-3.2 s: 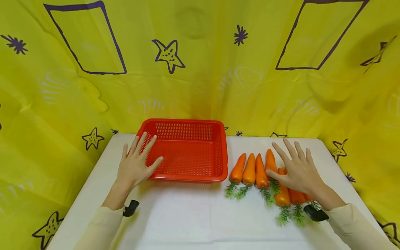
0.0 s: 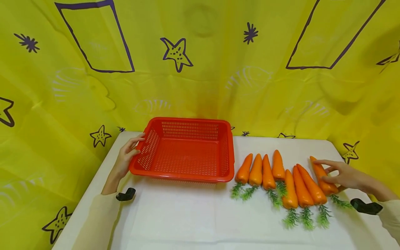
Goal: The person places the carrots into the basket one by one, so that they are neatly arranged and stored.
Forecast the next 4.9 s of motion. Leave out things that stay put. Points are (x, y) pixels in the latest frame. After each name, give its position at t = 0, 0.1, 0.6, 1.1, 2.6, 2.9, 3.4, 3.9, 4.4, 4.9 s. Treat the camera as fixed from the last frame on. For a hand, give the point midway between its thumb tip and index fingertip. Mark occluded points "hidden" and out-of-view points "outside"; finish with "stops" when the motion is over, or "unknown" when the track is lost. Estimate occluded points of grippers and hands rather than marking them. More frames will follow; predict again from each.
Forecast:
orange toy carrot with green leaves: hidden (324, 174) (321, 156) (301, 143) (185, 139) (171, 146) (163, 153) (160, 154) stops

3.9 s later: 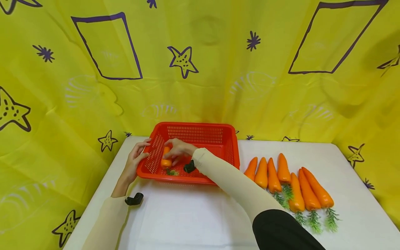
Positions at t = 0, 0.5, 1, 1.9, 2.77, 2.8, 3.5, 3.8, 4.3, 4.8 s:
right hand: (165, 152) (164, 153) (171, 152) (244, 150) (309, 163) (310, 164) (316, 181) stops

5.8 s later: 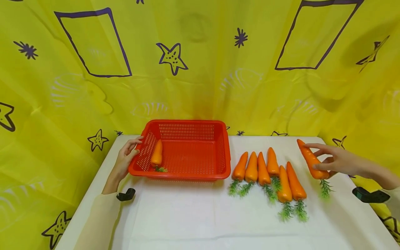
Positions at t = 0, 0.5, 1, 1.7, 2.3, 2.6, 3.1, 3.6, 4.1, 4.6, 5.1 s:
orange toy carrot with green leaves: (312, 160) (314, 149) (298, 141) (245, 130) (203, 136) (189, 143) (172, 151) (165, 155) (165, 154) (168, 154) (172, 151)
right hand: (311, 155) (314, 145) (300, 138) (244, 126) (201, 133) (187, 139) (170, 147) (163, 150) (163, 149) (165, 149) (175, 147)

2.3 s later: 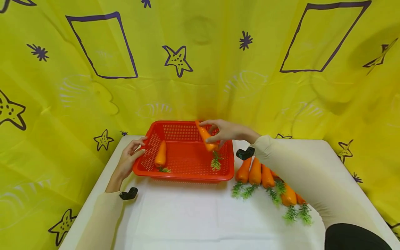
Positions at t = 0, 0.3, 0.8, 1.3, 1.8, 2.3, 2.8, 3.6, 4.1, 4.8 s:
orange toy carrot with green leaves: (207, 138) (193, 144) (176, 152) (169, 155) (169, 155) (172, 154) (176, 152) stops
right hand: (205, 134) (191, 140) (174, 148) (167, 151) (167, 150) (170, 150) (179, 148) (227, 137) (268, 147) (299, 163)

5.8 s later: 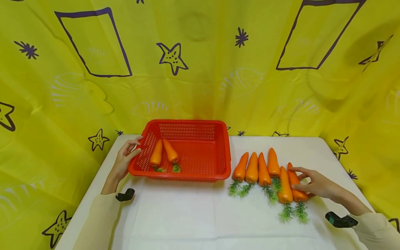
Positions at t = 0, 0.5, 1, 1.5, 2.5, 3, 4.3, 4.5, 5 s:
orange toy carrot with green leaves: (296, 183) (296, 184) (300, 184) (308, 167) (279, 145) (240, 134) (178, 148) (176, 152) (175, 154)
right hand: (296, 178) (295, 179) (300, 178) (306, 163) (279, 144) (239, 132) (176, 146) (174, 149) (172, 151)

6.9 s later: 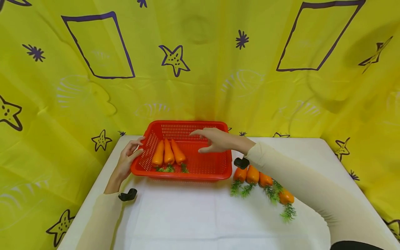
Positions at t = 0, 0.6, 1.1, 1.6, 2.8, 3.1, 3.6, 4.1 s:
orange toy carrot with green leaves: (286, 195) (286, 195) (286, 195) (286, 195) (285, 186) (285, 185) (284, 185) (290, 186)
right hand: (197, 144) (244, 143) (273, 150) (284, 158) (287, 180) (285, 180) (285, 179) (290, 179)

